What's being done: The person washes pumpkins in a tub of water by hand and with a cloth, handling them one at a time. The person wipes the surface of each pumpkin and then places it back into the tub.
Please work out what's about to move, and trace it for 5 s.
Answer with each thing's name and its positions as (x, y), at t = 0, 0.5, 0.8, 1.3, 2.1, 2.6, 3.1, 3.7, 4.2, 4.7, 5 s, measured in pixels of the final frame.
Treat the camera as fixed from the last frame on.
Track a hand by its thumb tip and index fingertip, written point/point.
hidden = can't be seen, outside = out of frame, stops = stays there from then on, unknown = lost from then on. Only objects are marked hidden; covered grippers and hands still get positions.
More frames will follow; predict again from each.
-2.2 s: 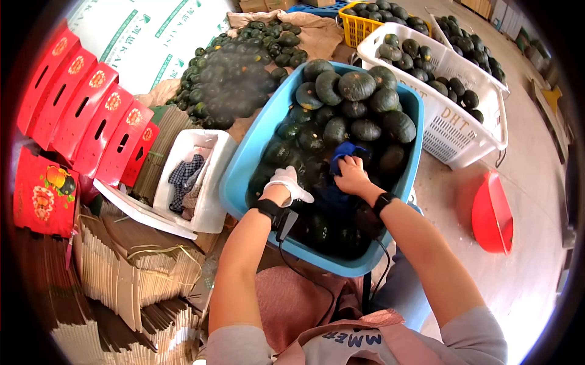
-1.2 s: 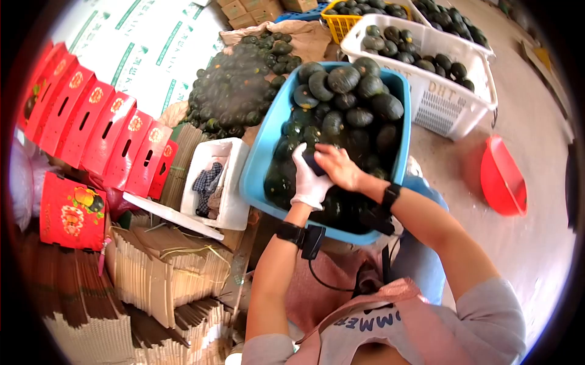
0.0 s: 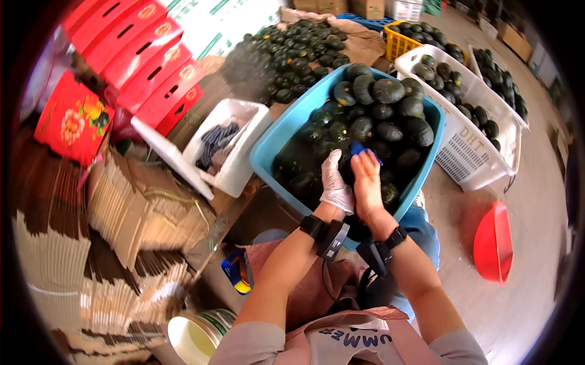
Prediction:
blue cloth: (360, 151) (359, 185) (358, 203) (358, 169) (358, 146) (347, 138) (356, 152) (335, 151) (346, 162) (369, 166) (367, 156)
dark green pumpkin: (346, 170) (354, 169) (341, 180) hidden hidden hidden hidden hidden hidden hidden hidden
dark green pumpkin: hidden hidden hidden (294, 165) (335, 157) (340, 165) (342, 153) (320, 161) (350, 186) hidden hidden
left hand: (336, 147)/(349, 147) (350, 158)/(349, 144) (344, 166)/(339, 157) (290, 163)/(302, 150) (321, 130)/(342, 132) (339, 141)/(344, 141) (320, 129)/(334, 130) (304, 134)/(323, 139) (352, 164)/(357, 166) (341, 140)/(320, 138) (333, 151)/(314, 147)
right hand: (358, 155)/(358, 150) (365, 146)/(353, 152) (354, 161)/(352, 177) (370, 142)/(366, 145) (350, 151)/(351, 141) (354, 143)/(339, 143) (349, 139)/(346, 139) (326, 168)/(330, 155) (352, 149)/(345, 160) (383, 145)/(381, 144) (380, 132)/(371, 129)

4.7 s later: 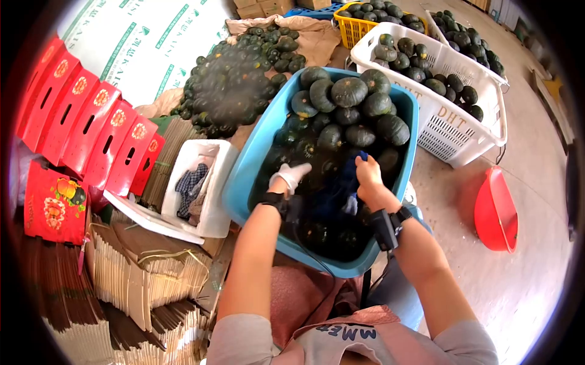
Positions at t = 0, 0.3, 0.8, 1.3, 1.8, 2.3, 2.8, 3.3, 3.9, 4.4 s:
blue cloth: (344, 182) (338, 177) (328, 164) (322, 175) (329, 193) (323, 173) (349, 197) (346, 205) (324, 207) (338, 198)
dark green pumpkin: hidden (287, 166) (315, 179) (325, 199) (310, 175) (313, 195) (327, 186) (322, 193) (281, 159) hidden
left hand: (308, 162)/(288, 162) (304, 174)/(283, 173) (304, 174)/(312, 164) (313, 175)/(326, 168) (315, 170)/(293, 158) (324, 197)/(304, 177) (330, 188)/(316, 173) (319, 191)/(303, 179) (275, 160)/(276, 149) (284, 175)/(262, 172)
right hand: (355, 156)/(353, 155) (346, 148)/(337, 144) (341, 172)/(327, 158) (325, 174)/(319, 173) (329, 159)/(311, 163) (315, 174)/(315, 172) (353, 155)/(328, 163) (351, 168)/(324, 171) (332, 179)/(321, 187) (351, 175)/(344, 176)

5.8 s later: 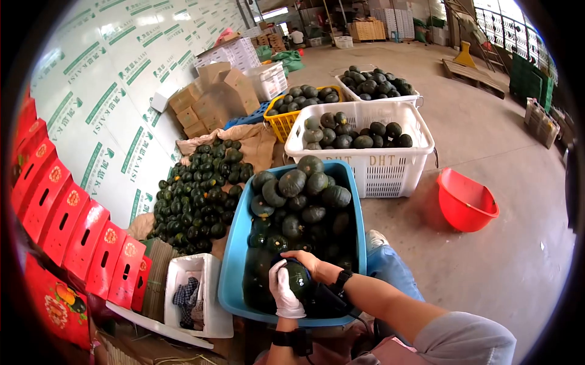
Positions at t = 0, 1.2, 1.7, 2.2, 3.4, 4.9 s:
blue cloth: (279, 261) (286, 245) (288, 243) (288, 243) (309, 283) (309, 283)
green pumpkin with orange scar: (293, 278) (278, 269) (280, 269) (279, 268) (274, 277) hidden
left hand: (281, 267)/(284, 261) (293, 273)/(262, 254) (295, 273)/(266, 255) (291, 272)/(265, 255) (242, 272)/(271, 254) unknown
right hand: (282, 249)/(279, 259) (290, 243)/(279, 250) (290, 241)/(279, 250) (289, 240)/(277, 249) (282, 254)/(285, 248) unknown

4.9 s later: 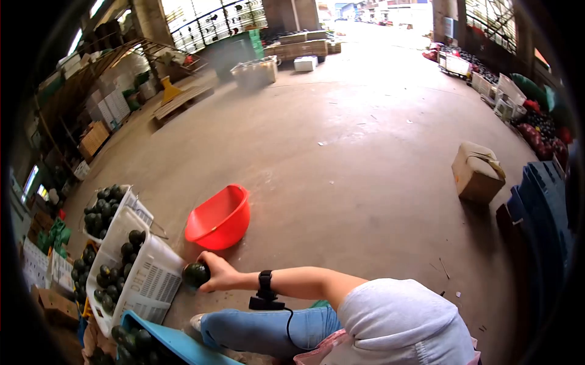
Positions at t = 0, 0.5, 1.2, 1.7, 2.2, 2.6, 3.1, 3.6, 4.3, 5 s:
green pumpkin with orange scar: hidden hidden (270, 266) outside outside outside outside stops

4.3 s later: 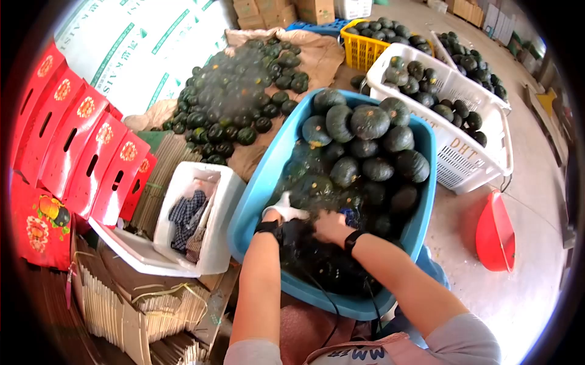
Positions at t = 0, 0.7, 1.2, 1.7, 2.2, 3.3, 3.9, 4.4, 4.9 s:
blue cloth: (346, 217) (337, 235) (354, 210) (346, 215) (343, 236) (355, 251) (357, 247) (376, 254) (367, 262)
green pumpkin with yellow patch: hidden (330, 235) (333, 221) (333, 242) (318, 224) (338, 248) (341, 247) (357, 251) (353, 248)
left hand: (304, 215)/(288, 190) (349, 242)/(321, 206) (346, 220)/(324, 202) (340, 241)/(328, 220) (308, 220)/(293, 214) (340, 239)/(340, 229) (333, 239)/(338, 225) (345, 237)/(353, 224) (348, 238)/(343, 219)
right hand: (313, 234)/(317, 226) (342, 253)/(342, 235) (361, 204)/(341, 205) (358, 209)/(336, 207) (353, 224)/(330, 214) (350, 206)/(337, 214) (356, 206)/(343, 214) (372, 211)/(359, 220) (375, 218)/(355, 225)

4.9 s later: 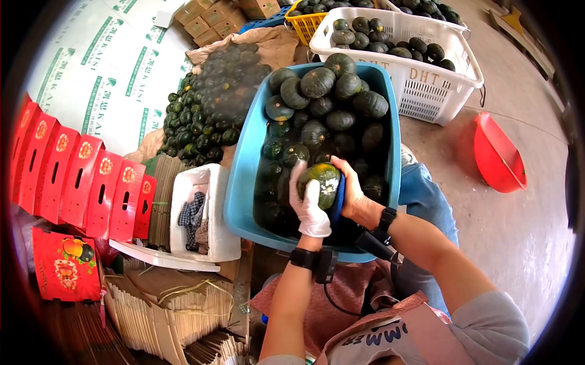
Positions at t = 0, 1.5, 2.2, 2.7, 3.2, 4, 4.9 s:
blue cloth: (339, 196) (340, 180) (351, 181) (355, 182) (341, 164) (329, 191) (332, 201)
green pumpkin with yellow patch: (320, 185) (325, 180) (333, 193) (333, 191) (330, 193) (309, 174) hidden
left hand: (309, 176)/(302, 162) (336, 189)/(319, 167) (334, 193)/(327, 178) (342, 196)/(319, 173) (347, 197)/(319, 170) (322, 179)/(295, 157) (240, 163)/(241, 161)
right hand: (332, 153)/(316, 165) (334, 145)/(326, 160) (331, 151)/(330, 163) (333, 145)/(328, 159) (322, 159)/(332, 171) (327, 142)/(305, 154) (327, 183)/(335, 179)

